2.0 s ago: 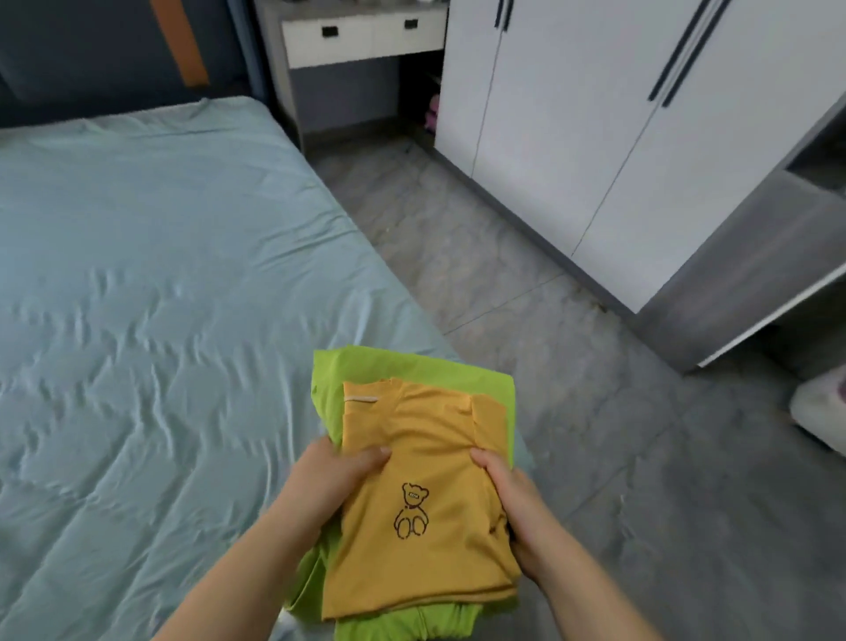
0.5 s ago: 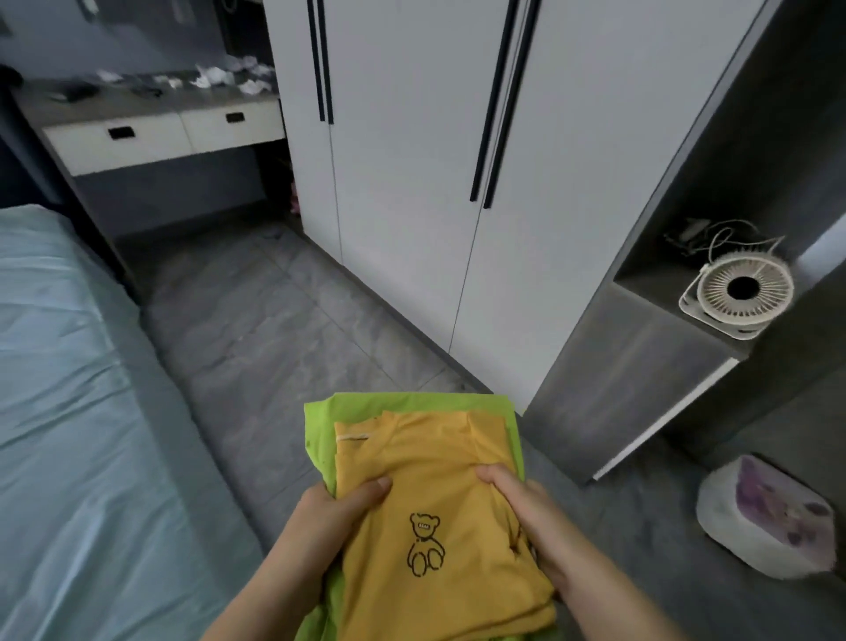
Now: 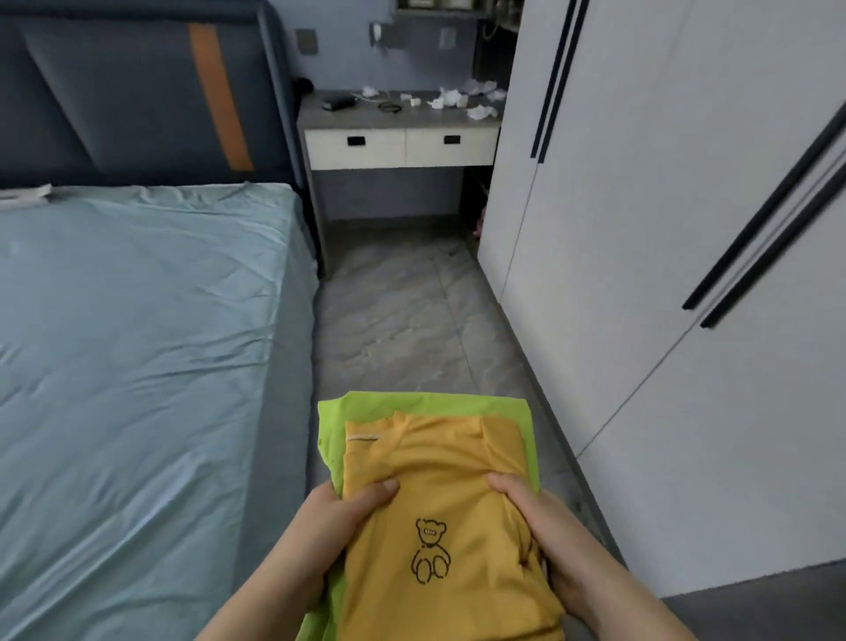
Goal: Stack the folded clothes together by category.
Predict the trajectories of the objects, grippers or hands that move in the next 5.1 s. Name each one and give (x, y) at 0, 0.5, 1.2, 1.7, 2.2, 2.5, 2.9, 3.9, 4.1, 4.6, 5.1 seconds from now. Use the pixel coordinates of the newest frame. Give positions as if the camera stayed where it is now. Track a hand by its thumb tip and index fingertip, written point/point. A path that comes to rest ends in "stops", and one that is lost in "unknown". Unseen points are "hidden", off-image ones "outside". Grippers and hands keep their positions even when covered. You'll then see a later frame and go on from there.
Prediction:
folded yellow and green clothes stack: (431, 526) (350, 330) (308, 209) (287, 174) (228, 190) (208, 220) (202, 274) (233, 308) stops
left hand: (404, 483)/(389, 485) (327, 309)/(322, 326) (288, 192)/(284, 208) (267, 164)/(266, 177) (207, 180)/(210, 199) (185, 211)/(186, 232) (185, 278)/(187, 290) (241, 325)/(232, 344) (233, 307)/(208, 309) (239, 315)/(213, 326) (272, 281)/(268, 289)
right hand: (485, 475)/(474, 490) (387, 298)/(385, 316) (329, 188)/(326, 205) (297, 153)/(302, 172) (234, 178)/(241, 192) (204, 212)/(211, 220) (193, 262)/(197, 271) (238, 286)/(235, 286) (237, 301)/(217, 304) (240, 287)/(234, 292) (255, 249)/(261, 253)

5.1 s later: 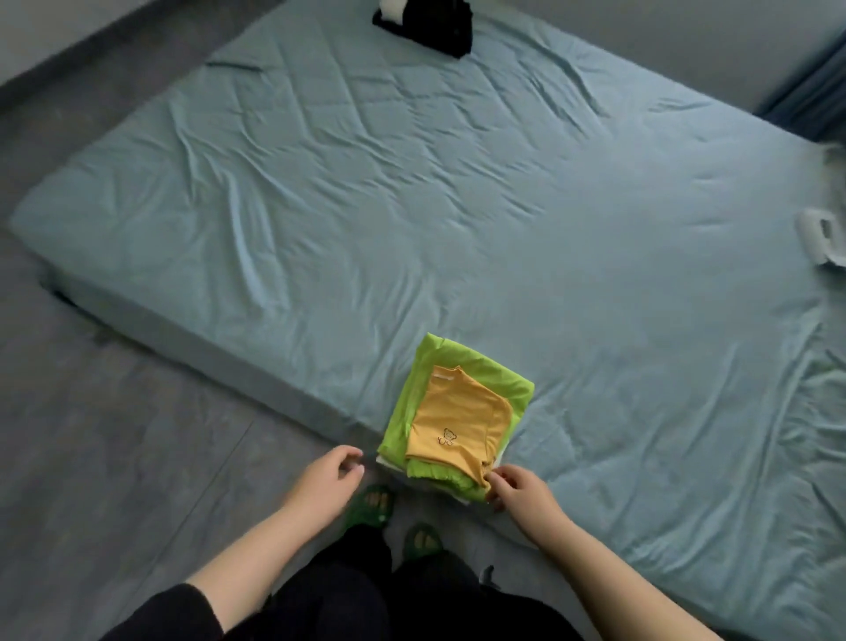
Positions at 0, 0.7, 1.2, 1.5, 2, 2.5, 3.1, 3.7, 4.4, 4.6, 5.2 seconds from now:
left hand: (360, 467)/(362, 455) outside outside outside outside outside outside outside outside outside outside
right hand: (487, 476)/(483, 485) (248, 542)/(244, 559) (139, 490)/(142, 503) (86, 414)/(82, 427) outside outside outside outside outside outside outside

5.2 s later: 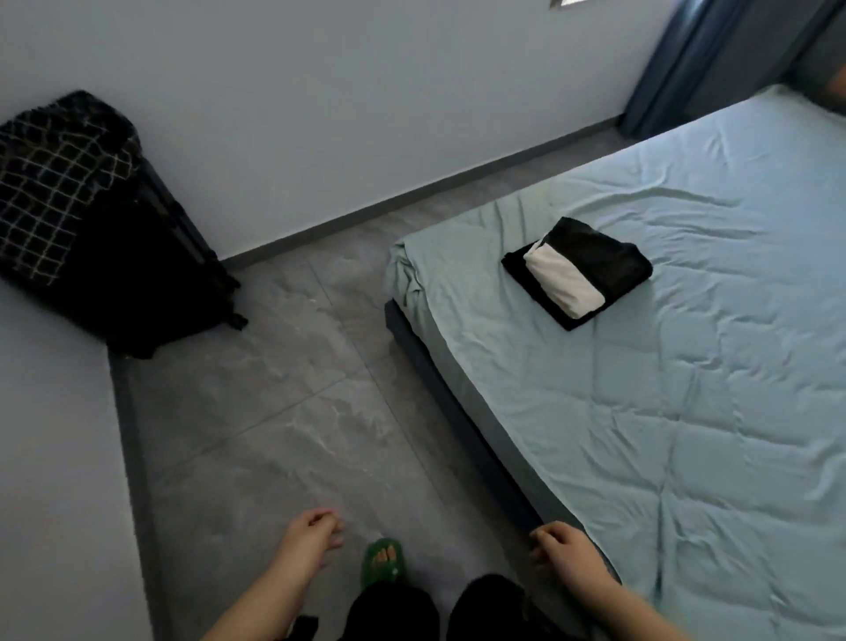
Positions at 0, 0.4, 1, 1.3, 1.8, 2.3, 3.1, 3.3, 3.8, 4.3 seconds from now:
folded black and white clothes stack: (578, 271) (578, 271) (578, 271) (578, 271) (578, 271) (576, 268) (517, 307) (520, 295) (552, 382) outside
left hand: (334, 514)/(340, 515) (384, 376)/(388, 378) (425, 268)/(427, 270) (480, 235)/(481, 239) (572, 259)/(583, 247) (561, 253)/(542, 235) (506, 287)/(497, 294) (516, 266)/(507, 273) (575, 338)/(563, 340) outside
right hand: (538, 541)/(531, 550) (556, 484)/(550, 490) (531, 307)/(522, 311) (538, 295)/(530, 296) (581, 267)/(599, 262) (595, 282)/(614, 304) (537, 328)/(540, 341) (540, 319)/(540, 334) (554, 432)/(540, 446) outside

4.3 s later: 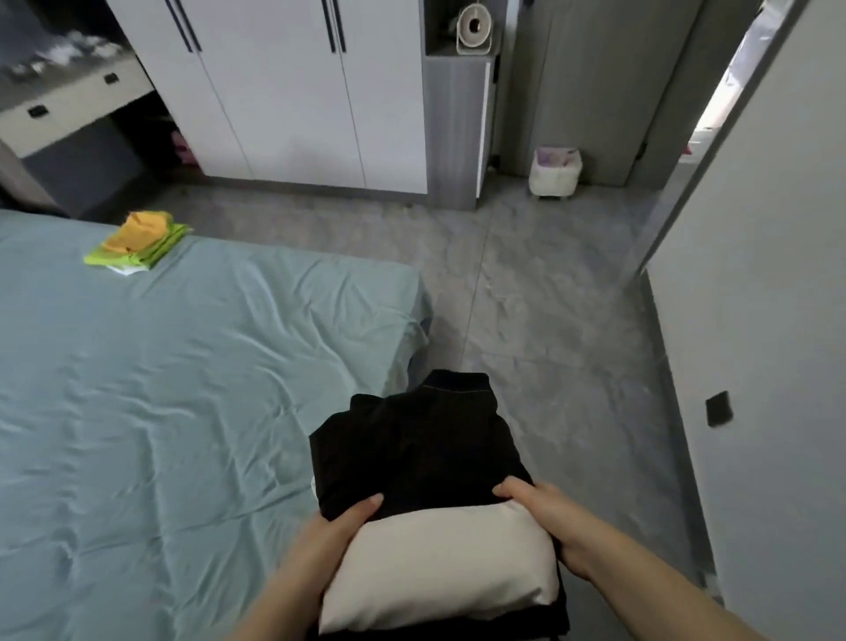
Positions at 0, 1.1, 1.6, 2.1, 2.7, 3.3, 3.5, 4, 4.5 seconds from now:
folded black and white clothes stack: (434, 509) (501, 188) (488, 141) (429, 109) (351, 100) (270, 110) (243, 112) (187, 127) (147, 143)
left hand: (382, 496)/(367, 497) (479, 159)/(470, 176) (469, 119)/(464, 136) (409, 90)/(408, 107) (338, 85)/(340, 102) (258, 96)/(262, 108) (228, 98)/(234, 110) (177, 109)/(185, 124) (140, 123)/(154, 138)
right hand: (492, 490)/(493, 501) (537, 164)/(534, 182) (512, 114)/(512, 130) (444, 83)/(446, 96) (356, 74)/(359, 87) (265, 85)/(271, 99) (236, 88)/(244, 102) (171, 106)/(177, 116) (122, 126)/(128, 134)

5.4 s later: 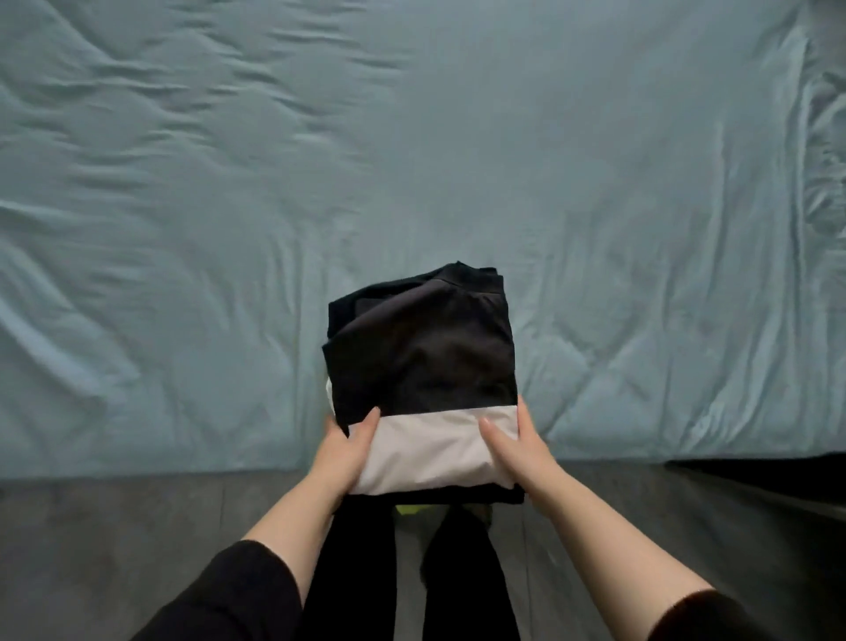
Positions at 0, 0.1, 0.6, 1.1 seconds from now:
left hand: (378, 407)/(350, 409) (371, 412)/(338, 409) (432, 397)/(422, 346) (380, 465)/(372, 396)
right hand: (479, 416)/(509, 390) (484, 416)/(511, 387) (445, 391)/(451, 345) (509, 448)/(516, 419)

